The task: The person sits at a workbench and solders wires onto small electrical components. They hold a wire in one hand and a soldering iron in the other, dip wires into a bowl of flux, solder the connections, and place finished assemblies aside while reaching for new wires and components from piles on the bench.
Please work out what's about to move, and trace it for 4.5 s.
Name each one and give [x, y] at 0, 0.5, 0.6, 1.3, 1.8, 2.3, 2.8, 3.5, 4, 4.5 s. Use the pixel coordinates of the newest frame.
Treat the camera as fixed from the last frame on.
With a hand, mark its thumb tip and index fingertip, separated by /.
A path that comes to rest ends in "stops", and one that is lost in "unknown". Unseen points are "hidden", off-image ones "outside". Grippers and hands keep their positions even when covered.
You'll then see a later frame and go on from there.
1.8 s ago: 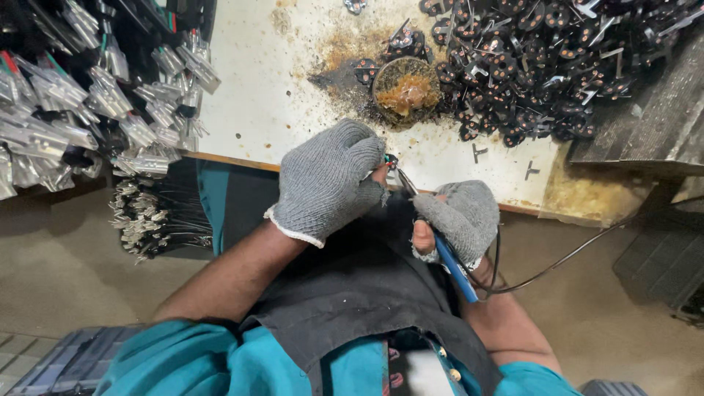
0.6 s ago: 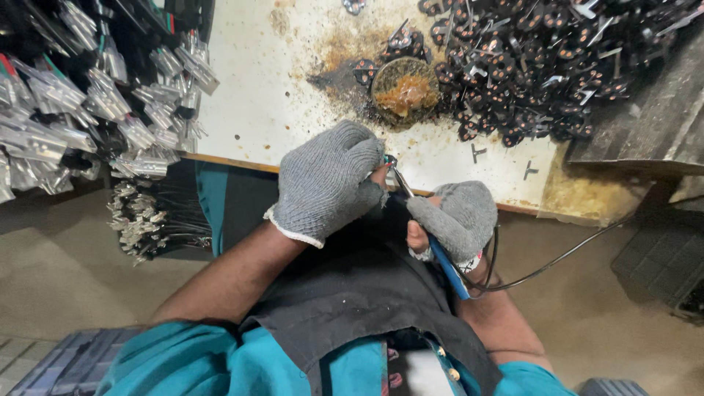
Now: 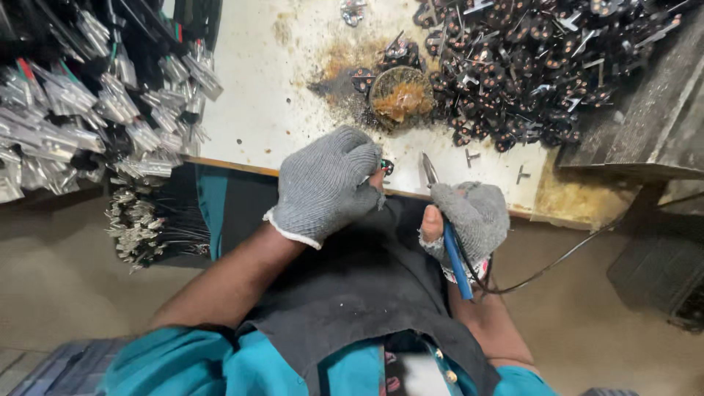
blue-handled soldering iron: [447, 229] [446, 246] [443, 235] [505, 169] [472, 174] [449, 165] [414, 211] [455, 207] [482, 202] [451, 201]
black cable with red and green wires: [376, 169] [376, 172] [376, 172] [375, 175] [376, 175] [374, 179] [373, 178] [372, 187] [354, 199] hidden
small round black component: [387, 166] [389, 167] [388, 168] [390, 169] [389, 171] [387, 174] [386, 173] [395, 179] [425, 177] hidden
small round black component: [461, 137] [461, 137] [461, 137] [458, 144] [437, 151] [422, 150] [418, 151] [417, 166] stops
left hand: [378, 172]/[371, 163] [381, 173]/[372, 166] [382, 173]/[373, 165] [383, 174]/[376, 168] [380, 176]/[375, 169] [380, 181]/[374, 171] [378, 177]/[373, 165] [382, 186]/[375, 176] [339, 220]/[345, 192] [650, 31]/outside
right hand: [429, 206]/[439, 193] [418, 220]/[426, 207] [422, 216]/[431, 202] [465, 146]/[498, 141] [440, 155]/[458, 147] [426, 158]/[444, 135] [404, 186]/[396, 180] [407, 189]/[421, 175] [414, 193]/[436, 166] [431, 177]/[438, 162]

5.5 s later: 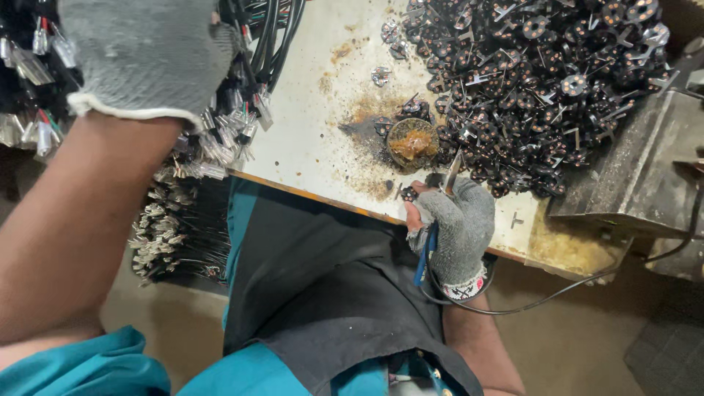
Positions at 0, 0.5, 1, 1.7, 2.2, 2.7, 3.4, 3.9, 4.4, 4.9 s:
blue-handled soldering iron: [433, 220] [433, 226] [495, 278] [442, 311] [464, 283] [457, 275] [464, 212] [439, 210] [464, 226] [444, 251]
black cable with red and green wires: hidden hidden [392, 260] [361, 248] [356, 250] [362, 247] [352, 156] [367, 146] [379, 187] [387, 191]
left hand: [214, 32]/[199, 20] [202, 26]/[208, 8] [326, 289]/[342, 271] [372, 260]/[379, 235] [378, 262]/[372, 257] [383, 261]/[379, 245] [379, 161]/[361, 157] [392, 153]/[376, 145] [387, 194]/[381, 184] [391, 198]/[385, 187]
right hand: [409, 207]/[419, 192] [405, 207]/[419, 202] [435, 254]/[432, 244] [394, 267]/[398, 269] [413, 273]/[411, 252] [399, 257]/[403, 252] [423, 191]/[444, 190] [412, 200]/[416, 176] [432, 233]/[434, 202] [420, 239]/[432, 221]

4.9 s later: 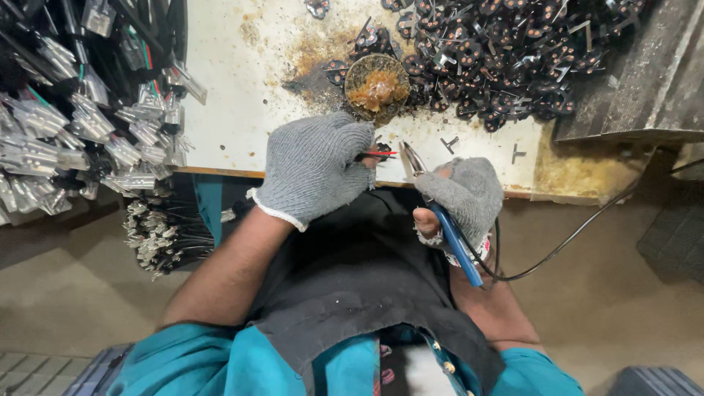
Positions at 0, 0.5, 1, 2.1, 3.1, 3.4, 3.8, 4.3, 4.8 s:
blue-handled soldering iron: [440, 215] [431, 211] [422, 217] [429, 219] [443, 173] [451, 163] [459, 182] [460, 199] [461, 205]
black cable with red and green wires: [363, 155] [361, 154] [364, 152] [368, 150] [366, 152] [369, 151] [356, 180] [358, 199] [355, 202]
left hand: [370, 162]/[360, 151] [369, 159]/[362, 144] [369, 159]/[363, 146] [374, 161]/[364, 140] [372, 163]/[360, 147] [376, 163]/[368, 142] [378, 185]/[374, 177] [373, 211]/[373, 196] [380, 219]/[372, 205]
right hand: [410, 207]/[422, 181] [403, 198]/[411, 180] [397, 200]/[394, 186] [402, 203]/[405, 185] [393, 169]/[437, 137] [390, 151]/[444, 125] [392, 178]/[409, 170] [392, 196]/[406, 188] [393, 206]/[406, 200]

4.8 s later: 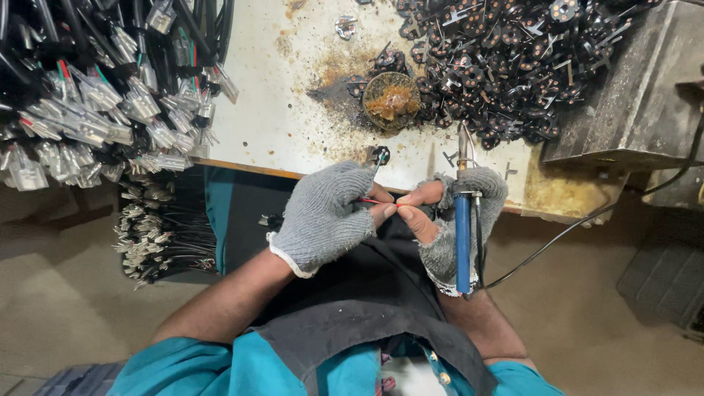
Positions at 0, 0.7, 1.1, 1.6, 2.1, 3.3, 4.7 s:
blue-handled soldering iron: [463, 207] [479, 193] [471, 171] [462, 168] [456, 186] [421, 179] [422, 221]
small round black component: [381, 155] [366, 124] [355, 58] [360, 62] [379, 146] [378, 163] [376, 159]
black cable with red and green wires: [365, 199] [360, 179] [343, 105] [344, 105] [344, 179] [366, 170] [364, 166]
left hand: [389, 214]/[381, 202] [382, 182]/[365, 180] [369, 112]/[356, 109] [373, 110]/[358, 108] [366, 195]/[354, 188] [371, 171]/[364, 162] [369, 166]/[365, 153]
right hand: [400, 206]/[412, 201] [415, 183]/[484, 160] [418, 155]/[463, 147] [412, 153]/[436, 150] [402, 170]/[418, 154] [381, 177]/[390, 156] [396, 210]/[402, 192]

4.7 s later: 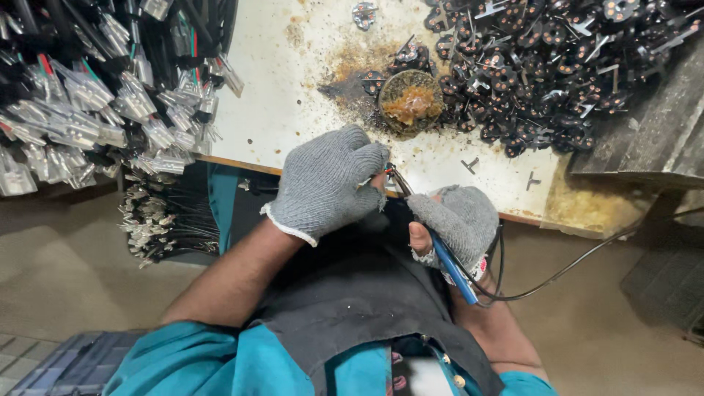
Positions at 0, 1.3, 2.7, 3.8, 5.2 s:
blue-handled soldering iron: [435, 238] [423, 240] [516, 155] [439, 203] [444, 200]
small round black component: hidden hidden hidden [409, 184] [430, 156]
right hand: [408, 223]/[416, 204] [399, 230]/[403, 212] [475, 130]/[521, 119] [416, 181]/[422, 170] [400, 194]/[420, 169]

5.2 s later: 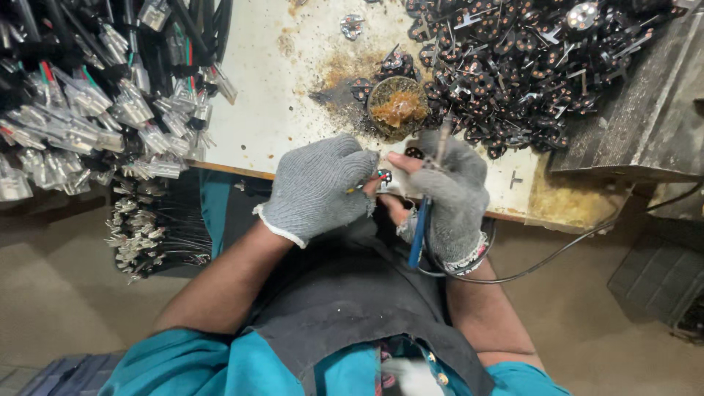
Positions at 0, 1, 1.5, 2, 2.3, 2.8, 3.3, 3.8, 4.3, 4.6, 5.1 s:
blue-handled soldering iron: [428, 196] [450, 192] [430, 185] [429, 189] [492, 214] [453, 247] [464, 249] [465, 247] [461, 239] stops
small round black component: [414, 155] [413, 154] [399, 158] [398, 162] stops
black cable with red and green wires: hidden hidden hidden hidden [324, 203] [358, 242] [376, 236] [376, 232] [363, 247] [364, 233] [360, 222]
right hand: [386, 192]/[404, 167] [430, 167]/[424, 154] [401, 168]/[410, 153] [398, 175]/[407, 153] [427, 207]/[452, 174] [393, 237]/[394, 229] [400, 241]/[405, 234] [400, 238]/[409, 228] [398, 246]/[415, 231] [402, 239]/[409, 230] [400, 230]/[410, 224]

